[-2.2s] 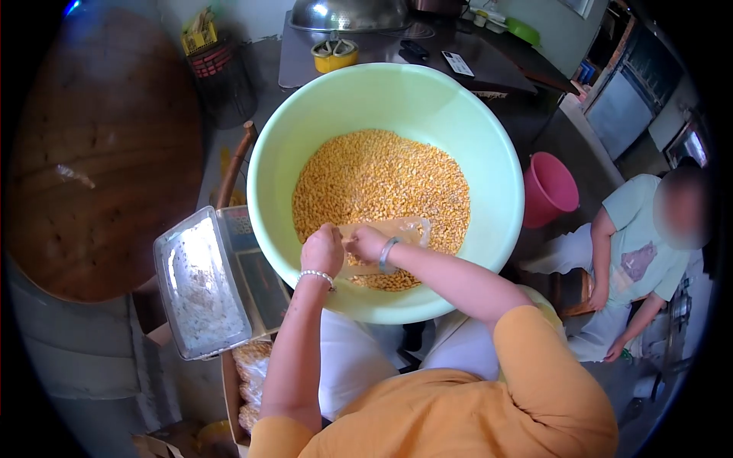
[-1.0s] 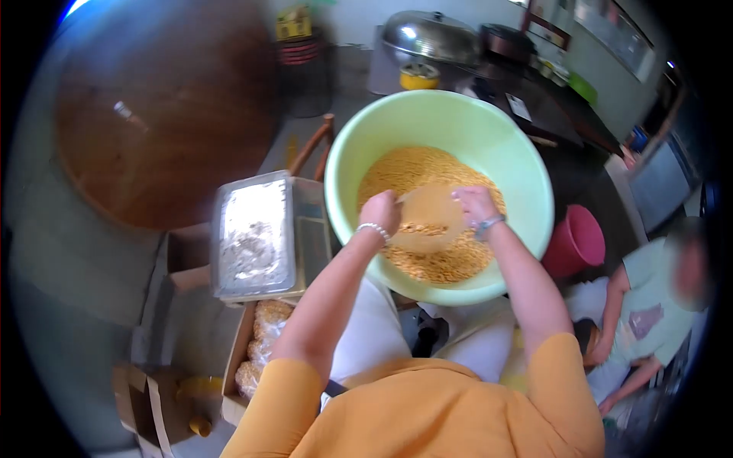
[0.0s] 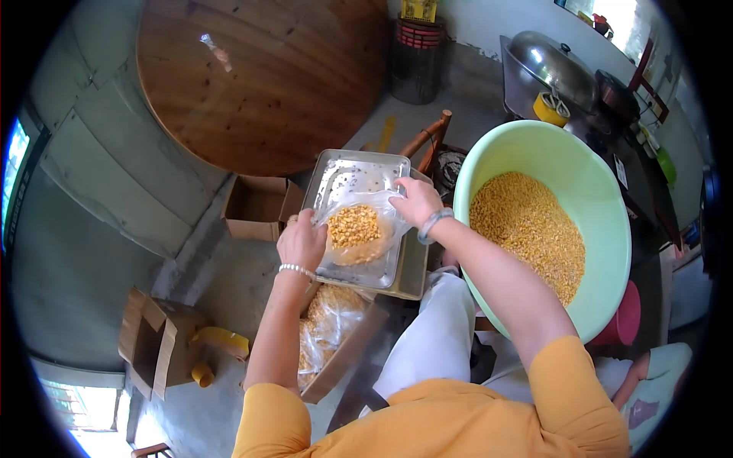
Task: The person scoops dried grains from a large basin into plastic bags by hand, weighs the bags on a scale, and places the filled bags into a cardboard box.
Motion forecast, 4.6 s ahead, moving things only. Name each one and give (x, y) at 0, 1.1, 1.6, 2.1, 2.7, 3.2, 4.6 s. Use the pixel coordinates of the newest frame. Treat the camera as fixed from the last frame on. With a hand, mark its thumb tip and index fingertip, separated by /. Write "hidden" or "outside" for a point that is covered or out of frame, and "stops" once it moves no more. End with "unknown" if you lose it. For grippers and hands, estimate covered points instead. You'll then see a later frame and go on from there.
left hand: (318, 225)/(312, 221) (391, 228)/(382, 217) (418, 294)/(412, 280) (526, 315)/(528, 308) (493, 290)/(493, 281) (505, 293)/(503, 287) (335, 200)/(340, 204)
right hand: (395, 198)/(400, 185) (466, 298)/(455, 288) (529, 327)/(527, 317) (536, 325)/(535, 325) (535, 321)/(534, 319) stops

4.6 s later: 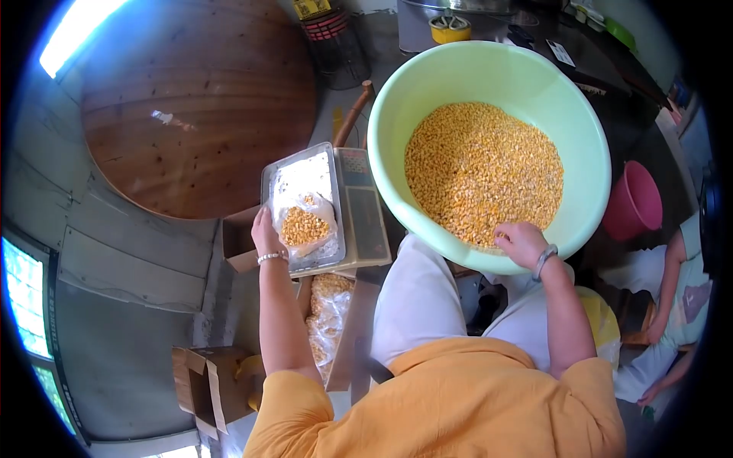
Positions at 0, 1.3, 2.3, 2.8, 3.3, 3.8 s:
clear plastic bag of corn kernels: (305, 224) (305, 224) (305, 224) (304, 227) (311, 223) (303, 205)
left hand: (263, 205)/(272, 207) (447, 294)/(446, 290) (261, 253)/(244, 229) (263, 217)/(263, 217) (295, 207)/(279, 200) (280, 147)/(275, 140)

